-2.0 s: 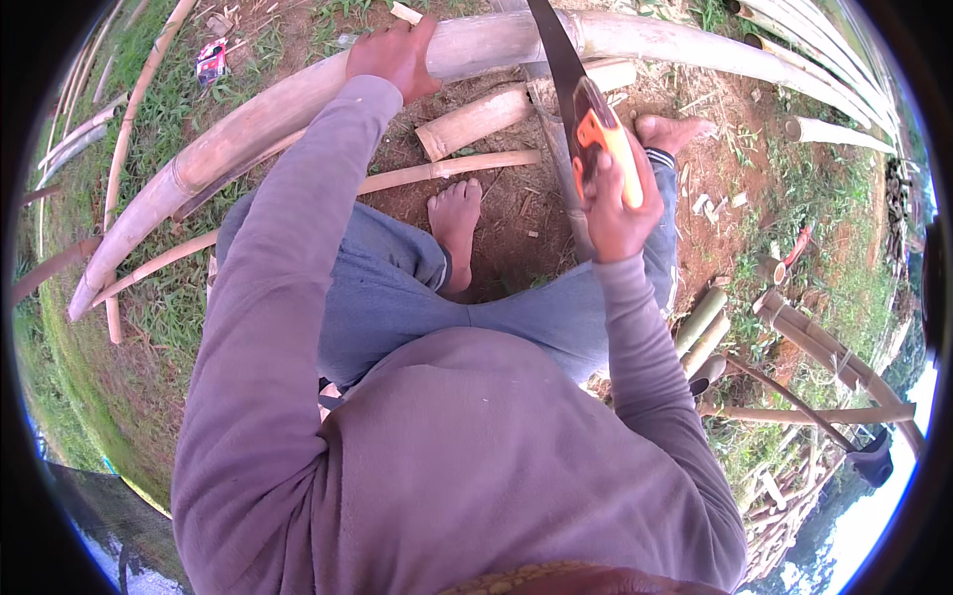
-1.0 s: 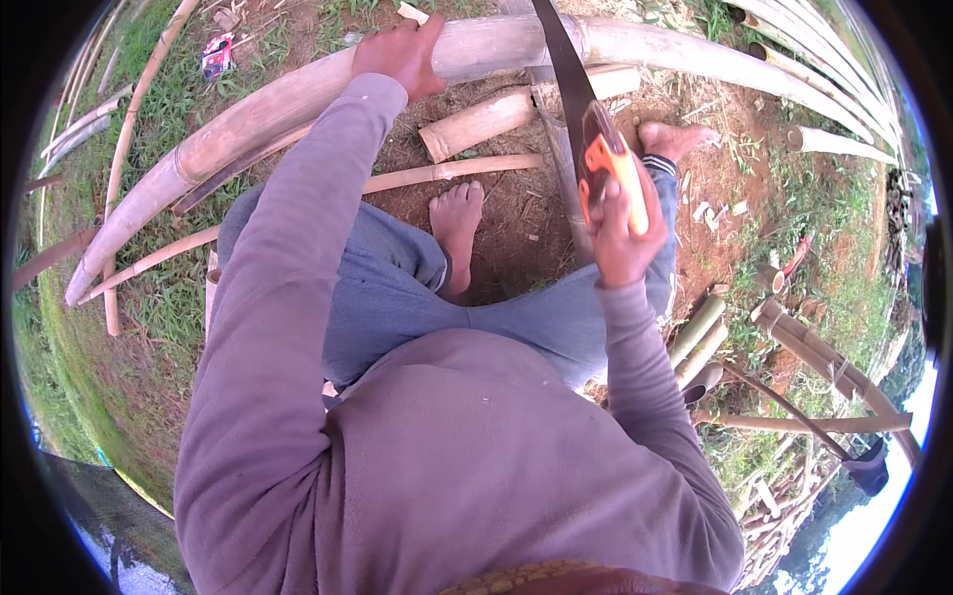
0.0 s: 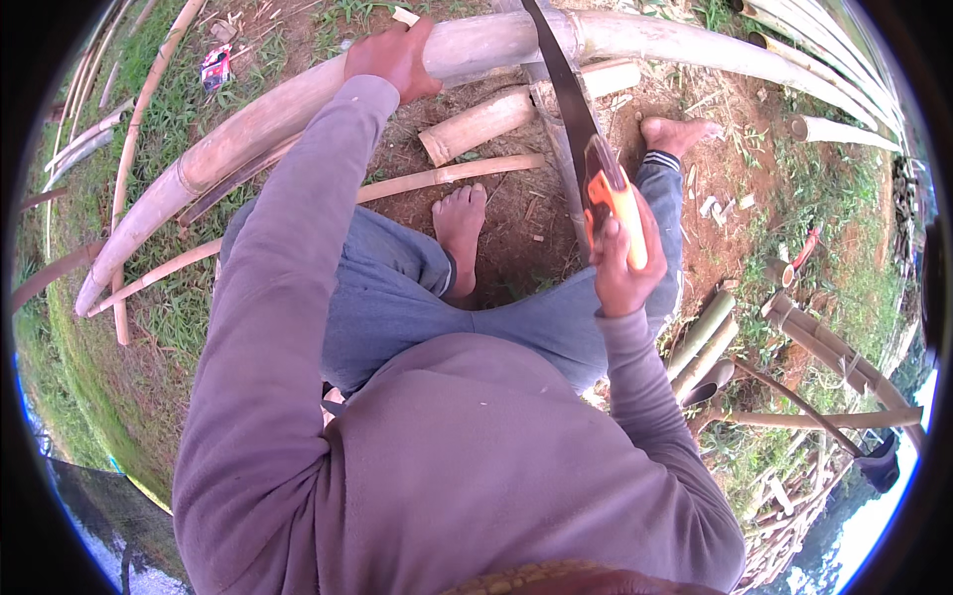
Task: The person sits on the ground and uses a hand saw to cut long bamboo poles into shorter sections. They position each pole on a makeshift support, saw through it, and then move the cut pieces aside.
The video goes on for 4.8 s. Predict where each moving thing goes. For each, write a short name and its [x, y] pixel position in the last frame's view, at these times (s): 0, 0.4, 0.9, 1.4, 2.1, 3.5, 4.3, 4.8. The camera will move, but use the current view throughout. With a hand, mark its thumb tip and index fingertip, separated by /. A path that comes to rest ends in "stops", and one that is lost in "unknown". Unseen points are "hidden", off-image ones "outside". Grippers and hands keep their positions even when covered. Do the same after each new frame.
hand saw with orange handle: [590, 146] [596, 179] [574, 116] [570, 117] [581, 98] [589, 167] [581, 158] [516, 89]
long thick bamboo pole: [484, 43] [480, 46] [482, 55] [489, 51] [491, 62] [483, 61] [478, 61] [454, 49]
left hand: [428, 79]/[425, 25] [431, 82]/[426, 30] [430, 95]/[424, 41] [429, 101]/[427, 41] [428, 107]/[429, 48] [423, 106]/[422, 45] [419, 106]/[417, 44] [380, 98]/[376, 38]
right hand: [611, 208]/[627, 177] [611, 253]/[633, 218] [586, 174]/[603, 147] [578, 187]/[596, 162] [604, 150]/[614, 128] [613, 222]/[623, 195] [602, 225]/[614, 195] [531, 139]/[549, 111]

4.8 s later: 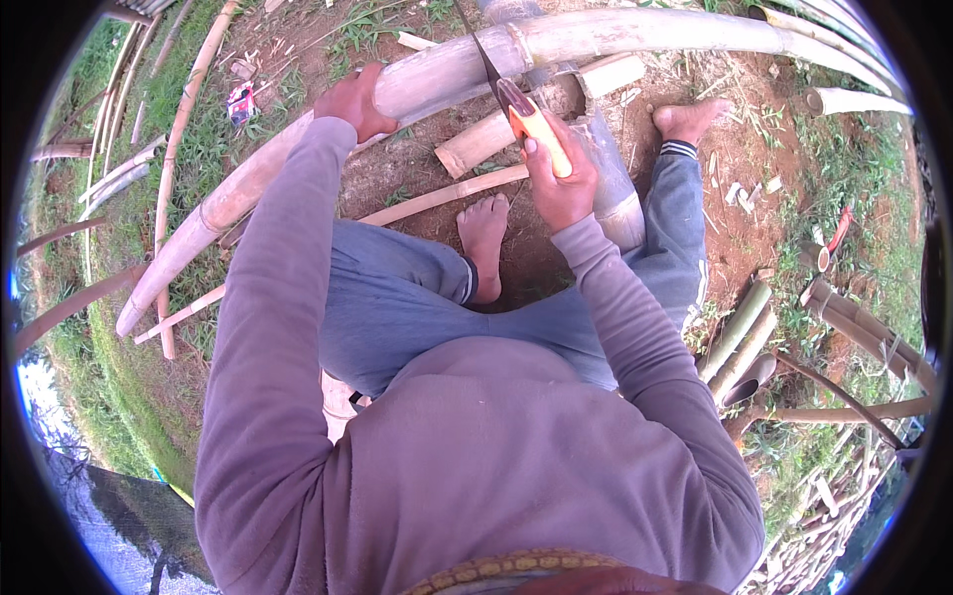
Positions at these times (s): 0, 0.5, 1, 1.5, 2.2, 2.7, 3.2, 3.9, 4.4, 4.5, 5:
hand saw with orange handle: [509, 98] [552, 194] [549, 183] [559, 196] [505, 61] [503, 79] [504, 92] [542, 194] [535, 159] [537, 153] [509, 107]
long thick bamboo pole: [454, 68] [449, 74] [448, 75] [451, 74] [459, 75] [454, 74] [449, 78] [449, 78] [465, 76] [466, 75] [469, 85]
left hand: [392, 122]/[381, 67] [405, 123]/[390, 71] [409, 125]/[396, 74] [411, 126]/[397, 71] [417, 124]/[403, 68] [415, 123]/[400, 70] [413, 126]/[396, 72] [408, 128]/[389, 77] [424, 124]/[405, 70] [431, 122]/[415, 72] [434, 136]/[417, 87]
right hand: [530, 144]/[545, 115] [579, 262]/[597, 224] [577, 253]/[591, 219] [581, 268]/[589, 260] [518, 104]/[529, 115] [515, 117]/[527, 128] [516, 137]/[531, 146] [554, 269]/[569, 262] [542, 240]/[568, 204] [544, 237]/[572, 192] [511, 150]/[533, 117]

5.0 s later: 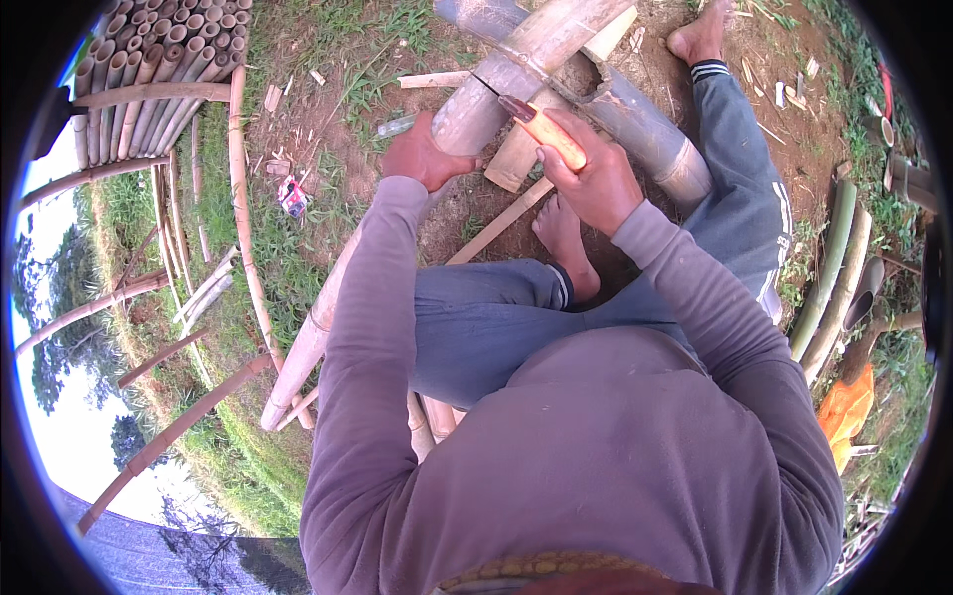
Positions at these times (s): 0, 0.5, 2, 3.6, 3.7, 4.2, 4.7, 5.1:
hand saw with orange handle: [521, 113] [556, 146] [590, 103] [582, 118] [566, 98] [583, 172] stops
long thick bamboo pole: [482, 101] [503, 111] [525, 48] [532, 47] [547, 47] outside stops
shorter thick bamboo section: hidden hidden hidden hidden hidden [348, 264] [316, 335] [316, 328]
left hand: [474, 163]/[438, 123] [499, 165]/[459, 120] [502, 117]/[459, 66] [489, 122]/[451, 75] [500, 125]/[464, 77] [512, 147]/[457, 79] [307, 376]/[324, 337] [287, 369]/[281, 334]
right hand: [544, 154]/[549, 112] [587, 199]/[594, 154] [618, 149]/[623, 109] [624, 173]/[636, 164] [600, 138]/[612, 134] [568, 87]/[564, 41] outside outside

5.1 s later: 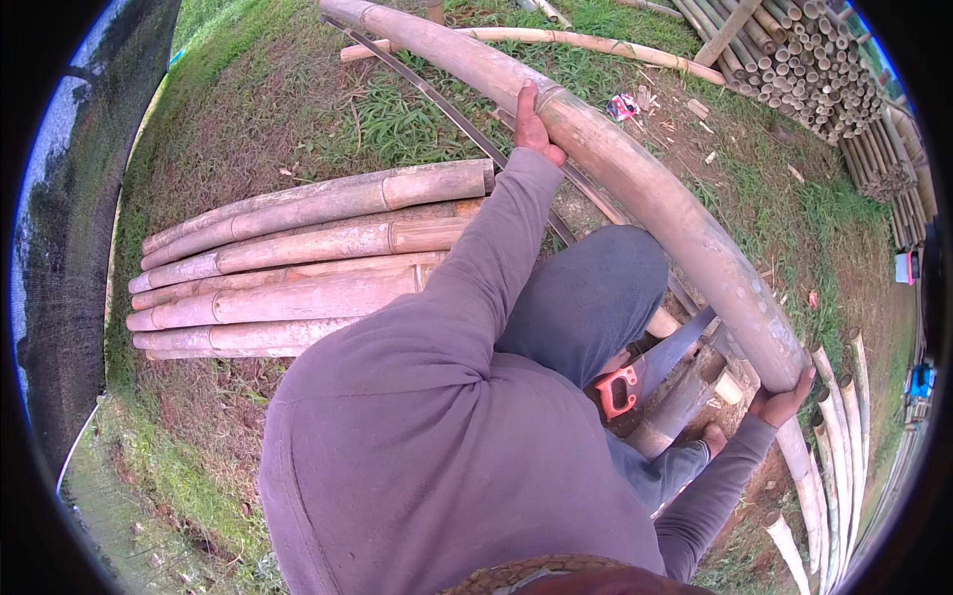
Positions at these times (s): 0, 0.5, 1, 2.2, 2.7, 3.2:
long thick bamboo pole: [804, 483] [804, 483] [804, 483] [804, 483] [814, 455] [838, 439]
shorter thick bamboo section: [625, 167] [481, 130] [323, 209] [424, 197] hidden hidden
left hand: [525, 81]/[553, 84] [385, 94]/[400, 92] [253, 203]/[268, 220] [488, 175]/[499, 136] [736, 370]/[769, 349] [697, 230]/[747, 218]
right hand: [814, 371]/[804, 350] [783, 243]/[776, 246] [584, 137]/[590, 159] [636, 408]/[636, 409] [612, 396]/[609, 399] [676, 401]/[667, 400]

